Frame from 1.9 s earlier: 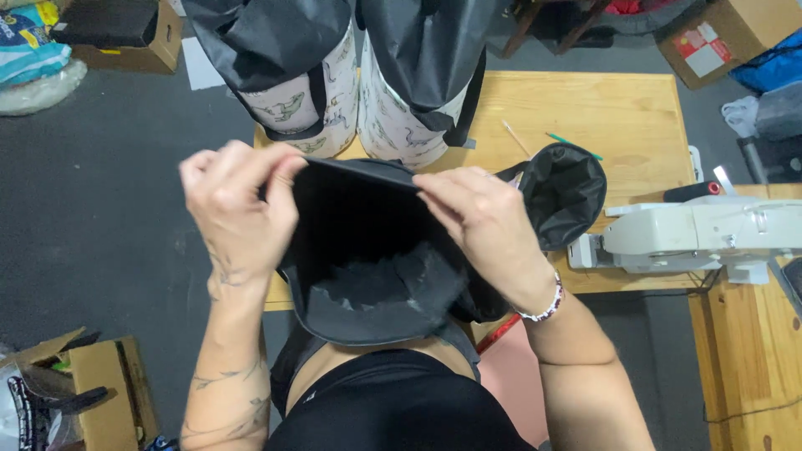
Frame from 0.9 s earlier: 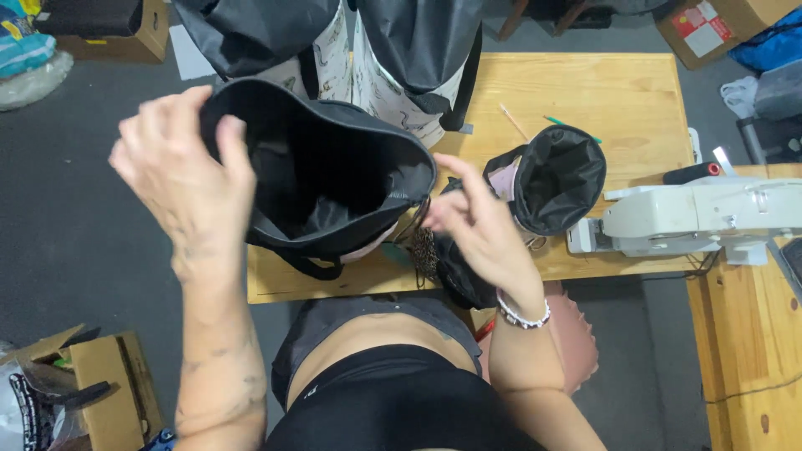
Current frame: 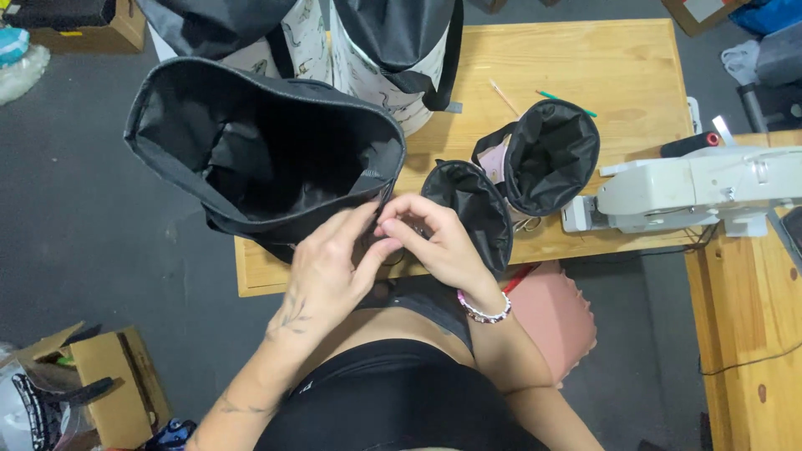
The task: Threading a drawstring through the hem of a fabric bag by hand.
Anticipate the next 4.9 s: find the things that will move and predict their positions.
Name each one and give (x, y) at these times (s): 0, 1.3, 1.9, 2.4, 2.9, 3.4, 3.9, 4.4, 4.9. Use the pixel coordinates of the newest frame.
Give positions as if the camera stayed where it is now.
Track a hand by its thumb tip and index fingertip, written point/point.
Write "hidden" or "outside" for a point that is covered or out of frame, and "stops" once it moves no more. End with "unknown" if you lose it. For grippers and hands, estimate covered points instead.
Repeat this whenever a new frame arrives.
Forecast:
large black fabric bag: (276, 157) (271, 155) (268, 153) (257, 155) (268, 176) (189, 163) (232, 153) (276, 144) (285, 186)
black drawstring cord: (388, 244) (396, 218) (387, 229) (360, 245) (310, 249) (257, 256) (204, 252) (239, 256) hidden
left hand: (390, 235)/(381, 207) (382, 218)/(394, 201) (375, 233)/(379, 218) (127, 168)/(120, 165) (138, 133)/(149, 121) (86, 59)/(126, 51) (267, 53)/(267, 22) (317, 51)/(324, 55) (335, 100)/(347, 99)
right hand: (383, 221)/(377, 216) (420, 218)/(414, 201) (393, 215)/(385, 202) (425, 138)/(419, 134) (172, 116)/(135, 98) (263, 76)/(253, 68) (296, 69)/(292, 65) (356, 54)/(351, 47) (365, 97)/(365, 83)

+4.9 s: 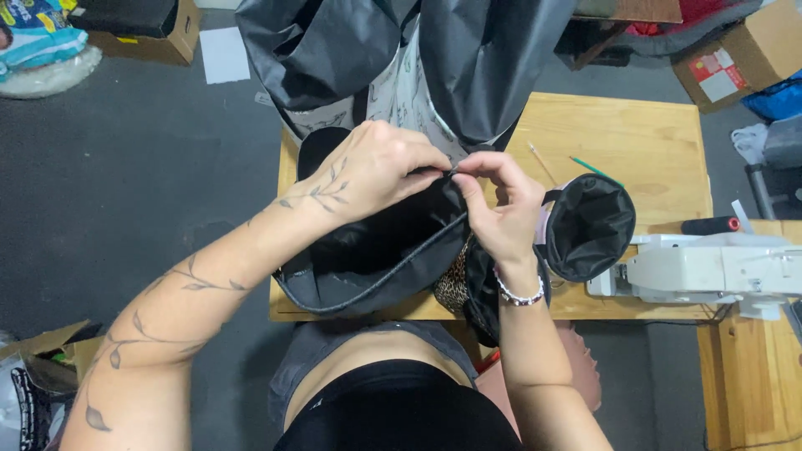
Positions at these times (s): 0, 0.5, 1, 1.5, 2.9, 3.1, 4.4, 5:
large black fabric bag: (373, 241) (371, 262) (364, 264) (360, 279) (369, 277) (367, 280) (376, 286) (374, 281)
left hand: (434, 173)/(446, 174) (447, 192)/(447, 169) (422, 201)/(421, 198) (416, 211)/(417, 210) (415, 222)/(413, 221) (415, 213)/(412, 216) (390, 192)/(389, 212) (408, 203)/(394, 211)
right hand: (457, 171)/(462, 161) (443, 200)/(443, 188) (445, 205)/(439, 211) (432, 209)/(417, 213) (429, 211)/(421, 221) (422, 215)/(419, 212) (415, 225)/(415, 221) (434, 223)/(424, 230)

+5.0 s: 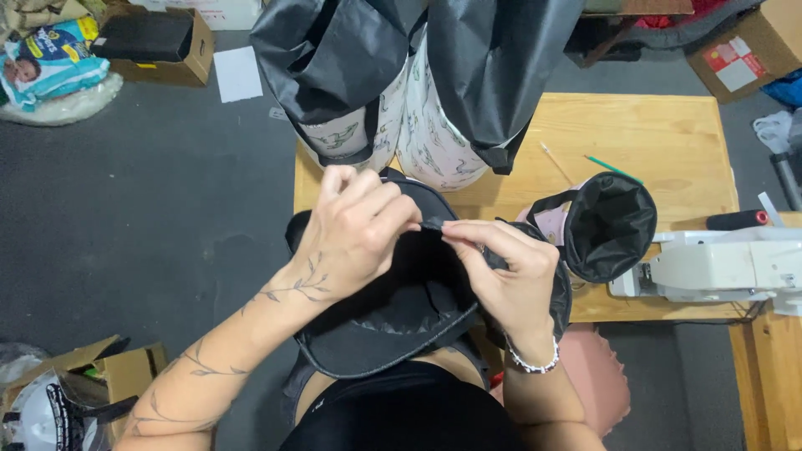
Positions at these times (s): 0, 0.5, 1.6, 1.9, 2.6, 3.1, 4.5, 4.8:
left hand: (422, 212)/(408, 220) (426, 218)/(417, 224) (390, 202)/(389, 226) (429, 227)/(414, 234) (414, 219)/(424, 222) (433, 231)/(439, 194) (409, 231)/(390, 238) (385, 214)/(381, 240)
right hand: (448, 232)/(439, 238) (435, 234)/(430, 234) (474, 274)/(475, 270) (446, 250)/(439, 249) (445, 228)/(445, 231) (441, 226)/(429, 214) (452, 256)/(437, 253) (463, 262)/(459, 254)

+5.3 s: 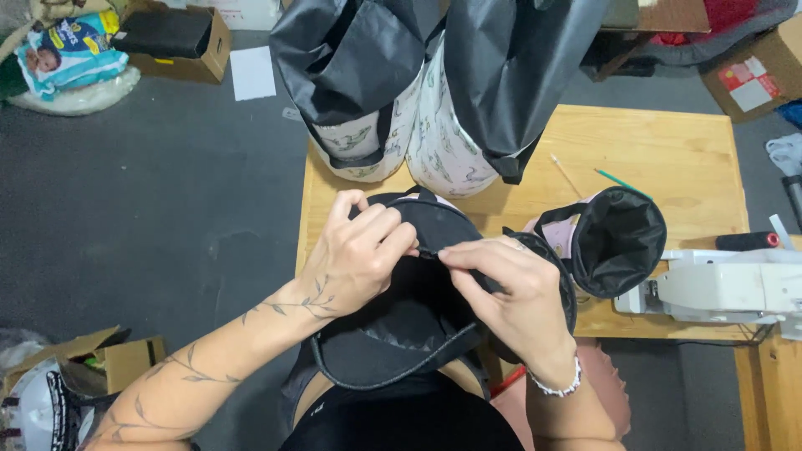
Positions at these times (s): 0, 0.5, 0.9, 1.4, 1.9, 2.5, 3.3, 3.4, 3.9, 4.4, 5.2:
large black fabric bag: (399, 297) (397, 297) (394, 292) (399, 308) (400, 303) (400, 308) (391, 305) (391, 306) (390, 312) (390, 293) (395, 287)
left hand: (410, 226)/(395, 250) (408, 223)/(398, 249) (404, 238)/(406, 225) (409, 240)/(419, 238) (407, 236)/(414, 244) (399, 236)/(410, 247) (388, 245)/(388, 255) (393, 248)/(393, 255) (408, 241)/(412, 236) (399, 214)/(406, 210) (372, 212)/(375, 212)
right hand: (446, 263)/(443, 262) (454, 263)/(453, 253) (443, 244)/(432, 244) (442, 238)/(423, 245) (445, 260)/(433, 262) (448, 252)/(438, 248) (440, 256)/(431, 256) (436, 250)/(426, 247) (424, 243)/(420, 246) (426, 257)/(443, 236) (455, 239)/(443, 240)

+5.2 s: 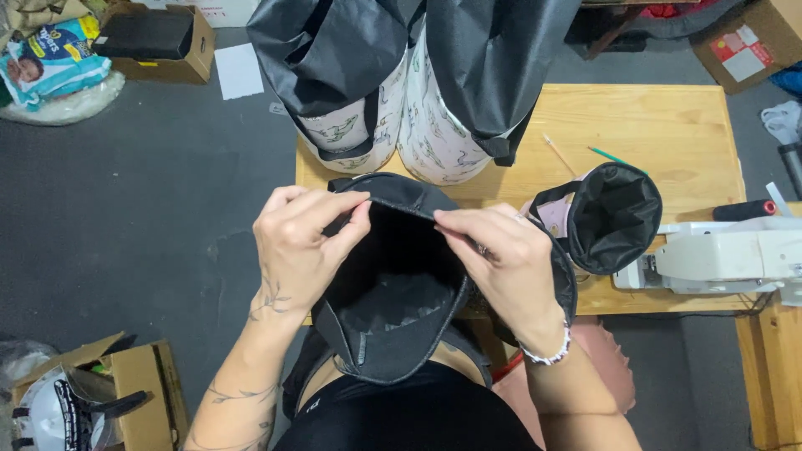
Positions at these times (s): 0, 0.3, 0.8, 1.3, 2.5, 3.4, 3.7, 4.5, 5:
large black fabric bag: (391, 276) (388, 270) (374, 248) (395, 266) (381, 250) (372, 295) (361, 278) (352, 253) (354, 255)
black drawstring cord: hidden hidden hidden (418, 349) (399, 327) hidden hidden hidden (388, 310)
left hand: (364, 202)/(366, 201) (332, 206)/(335, 203) (277, 190)/(282, 195) (358, 207)/(358, 211) (297, 220)/(297, 217) (377, 200)/(353, 205) (356, 198)/(311, 206) (305, 157)/(262, 186) (382, 195)/(372, 168)
right hand: (449, 224)/(436, 226) (473, 238)/(462, 238) (469, 236)/(470, 229) (370, 216)/(358, 191) (467, 207)/(466, 205) (401, 202)/(396, 202) (415, 201)/(408, 200) (433, 222)/(436, 221) (402, 177)/(402, 177)

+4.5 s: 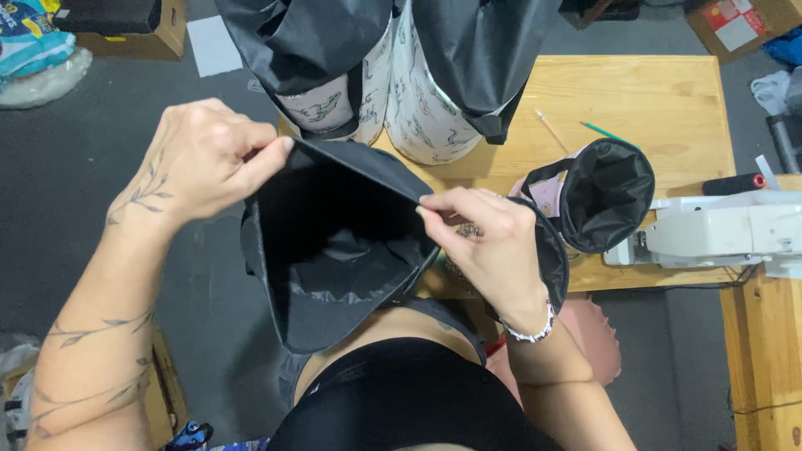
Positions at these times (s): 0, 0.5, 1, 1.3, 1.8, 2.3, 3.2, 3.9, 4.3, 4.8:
large black fabric bag: (338, 241) (340, 242) (395, 265) (378, 278) (357, 267) (341, 244) (310, 235) (290, 205) (262, 207) (266, 307)
black drawstring cord: hidden (378, 298) hidden hidden hidden (423, 222) (437, 213) hidden hidden hidden
left hand: (283, 138)/(237, 171) (368, 177)/(356, 149) (342, 200)/(285, 218) (301, 222)/(245, 248) (288, 200)/(266, 215) (387, 196)/(408, 171) (357, 175)/(367, 173) (242, 253)/(264, 232) (282, 312)/(289, 289) (172, 254)/(206, 251)
right hand: (422, 206)/(425, 205) (388, 159)/(388, 159) (390, 208)/(393, 198) (400, 229)/(406, 219) (454, 191)/(434, 173) (413, 214)/(412, 202) (467, 242)/(464, 234) (396, 287)/(385, 284) (264, 222)/(242, 218) (264, 218)/(264, 204)

